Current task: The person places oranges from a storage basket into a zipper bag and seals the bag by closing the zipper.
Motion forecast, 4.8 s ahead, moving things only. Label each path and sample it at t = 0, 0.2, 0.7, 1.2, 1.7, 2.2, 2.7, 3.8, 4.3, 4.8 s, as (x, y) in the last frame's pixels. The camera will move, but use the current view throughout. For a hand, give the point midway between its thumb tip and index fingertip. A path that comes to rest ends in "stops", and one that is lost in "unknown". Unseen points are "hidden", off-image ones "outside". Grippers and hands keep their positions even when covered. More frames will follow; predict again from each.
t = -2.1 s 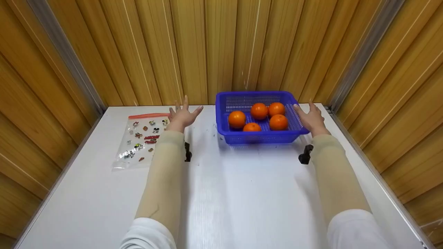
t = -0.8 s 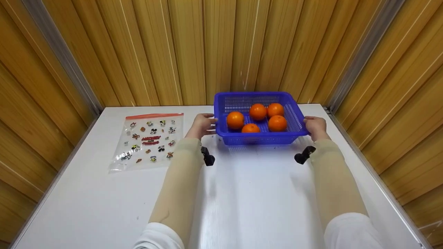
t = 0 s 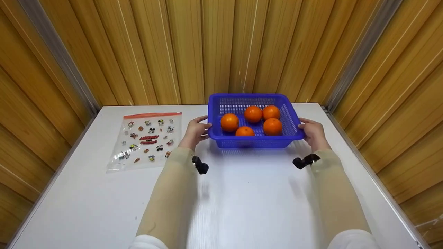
blue plastic basket: (253, 122) (252, 123) (248, 128) (241, 136) (235, 144) (230, 152) (229, 154) (229, 156) stops
orange: (245, 133) (243, 135) (238, 142) (232, 151) (226, 161) (221, 169) (220, 172) (219, 175) stops
orange: (230, 122) (228, 124) (223, 130) (217, 138) (210, 146) (205, 153) (203, 155) (203, 157) stops
orange: (273, 127) (271, 128) (268, 135) (263, 142) (259, 151) (255, 159) (254, 161) (255, 163) stops
left hand: (213, 123) (211, 125) (204, 130) (196, 138) (188, 147) (181, 156) (179, 159) (178, 161) (178, 163) (172, 157)
right hand: (303, 125) (301, 126) (298, 132) (294, 139) (291, 148) (288, 155) (286, 157) (287, 160) stops

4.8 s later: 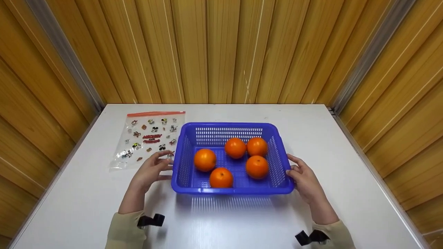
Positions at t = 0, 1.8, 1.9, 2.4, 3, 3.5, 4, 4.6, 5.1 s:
clear printed zipper bag with red zip: (149, 138) (129, 164) (126, 164) (125, 163) (126, 162) (128, 162) (136, 158) (148, 157) (153, 156)
left hand: (174, 158) (133, 158) (132, 155) (158, 144) (164, 155) (152, 150) (160, 140) (172, 141) (174, 142)
right hand: (291, 165) (290, 165) (290, 165) (290, 165) (291, 165) (290, 166) (291, 165) (230, 144) (184, 152)

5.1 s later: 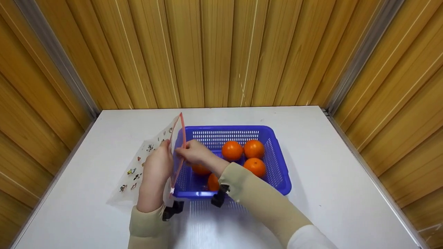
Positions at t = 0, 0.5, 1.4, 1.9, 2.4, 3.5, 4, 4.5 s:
clear printed zipper bag with red zip: (150, 160) (157, 158) (165, 157) stops
orange: (215, 182) (215, 182) (215, 182) (215, 182) (215, 182) (218, 181) (216, 173) (205, 151)
left hand: (171, 146) (160, 146) (155, 143) (161, 142) stops
right hand: (181, 156) (187, 155) (198, 151) (204, 150) (212, 175) (213, 185) (214, 173) (206, 149)

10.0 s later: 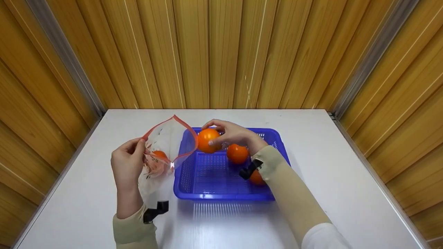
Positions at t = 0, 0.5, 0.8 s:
orange: (209, 140) (200, 130) (185, 134)
right hand: (209, 140) (200, 129) (185, 134)

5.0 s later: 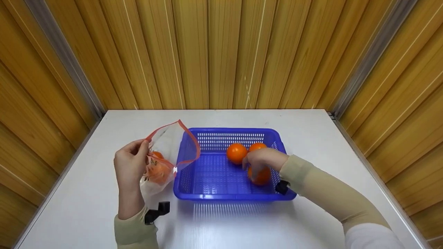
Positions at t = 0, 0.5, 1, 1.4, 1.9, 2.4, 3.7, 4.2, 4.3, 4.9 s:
orange: (161, 172) (161, 172) (161, 172) (161, 173) (160, 173) (158, 174) (152, 179) (152, 181) stops
orange: (260, 174) (259, 174) (255, 173) (248, 167) (240, 156) (227, 145) (182, 149) (168, 158) (161, 163) (161, 171)
right hand: (253, 177) (256, 180) (252, 178) (246, 170) (238, 157) (229, 143) (181, 147) (181, 150) (182, 150) (185, 149)

